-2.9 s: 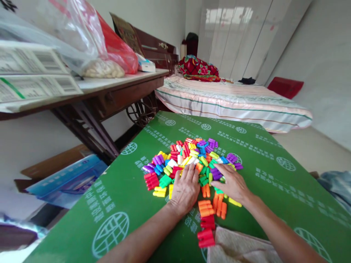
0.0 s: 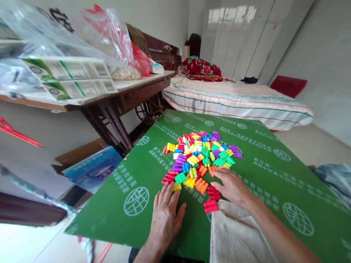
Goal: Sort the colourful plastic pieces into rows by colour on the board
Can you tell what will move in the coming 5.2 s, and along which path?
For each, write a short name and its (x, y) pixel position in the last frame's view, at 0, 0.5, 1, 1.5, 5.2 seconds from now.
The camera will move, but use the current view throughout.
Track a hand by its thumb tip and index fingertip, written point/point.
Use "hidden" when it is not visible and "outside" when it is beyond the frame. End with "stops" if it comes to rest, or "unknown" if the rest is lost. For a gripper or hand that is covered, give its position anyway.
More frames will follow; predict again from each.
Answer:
red plastic piece: (214, 193) (212, 189) (217, 187) (223, 185) (223, 185)
yellow two-prong piece: (177, 187) (181, 190) (185, 195) stops
yellow three-prong piece: (190, 182) (190, 182) (196, 187) stops
left hand: (182, 202)/(180, 190) (184, 207)/(183, 195) (184, 209)/(186, 199) (184, 169)/(188, 165) unknown
right hand: (213, 182)/(210, 177) (208, 189)/(205, 186) (202, 193)/(199, 190) (206, 207)/(202, 207) unknown

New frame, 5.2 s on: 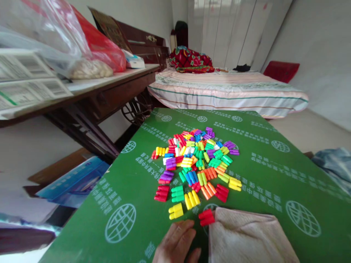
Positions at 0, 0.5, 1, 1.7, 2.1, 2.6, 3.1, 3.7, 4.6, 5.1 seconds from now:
blue three-prong piece: (191, 178) (191, 178) (191, 178) (191, 178) (191, 178) (191, 178) (191, 178) (191, 184) stops
yellow three-prong piece: (186, 162) (186, 162) (186, 162) (186, 162) (186, 162) (186, 162) (184, 165) (192, 171) (197, 175) (197, 176)

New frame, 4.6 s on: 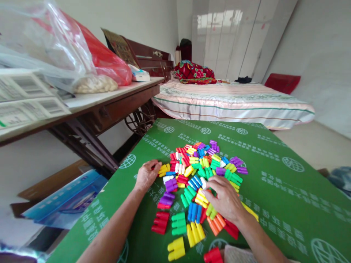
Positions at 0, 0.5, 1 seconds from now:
left hand: (161, 163)/(161, 164) (159, 159)/(153, 156) (160, 159)/(155, 157)
right hand: (206, 189)/(205, 192) (205, 166)/(201, 158) (192, 174)/(187, 170)

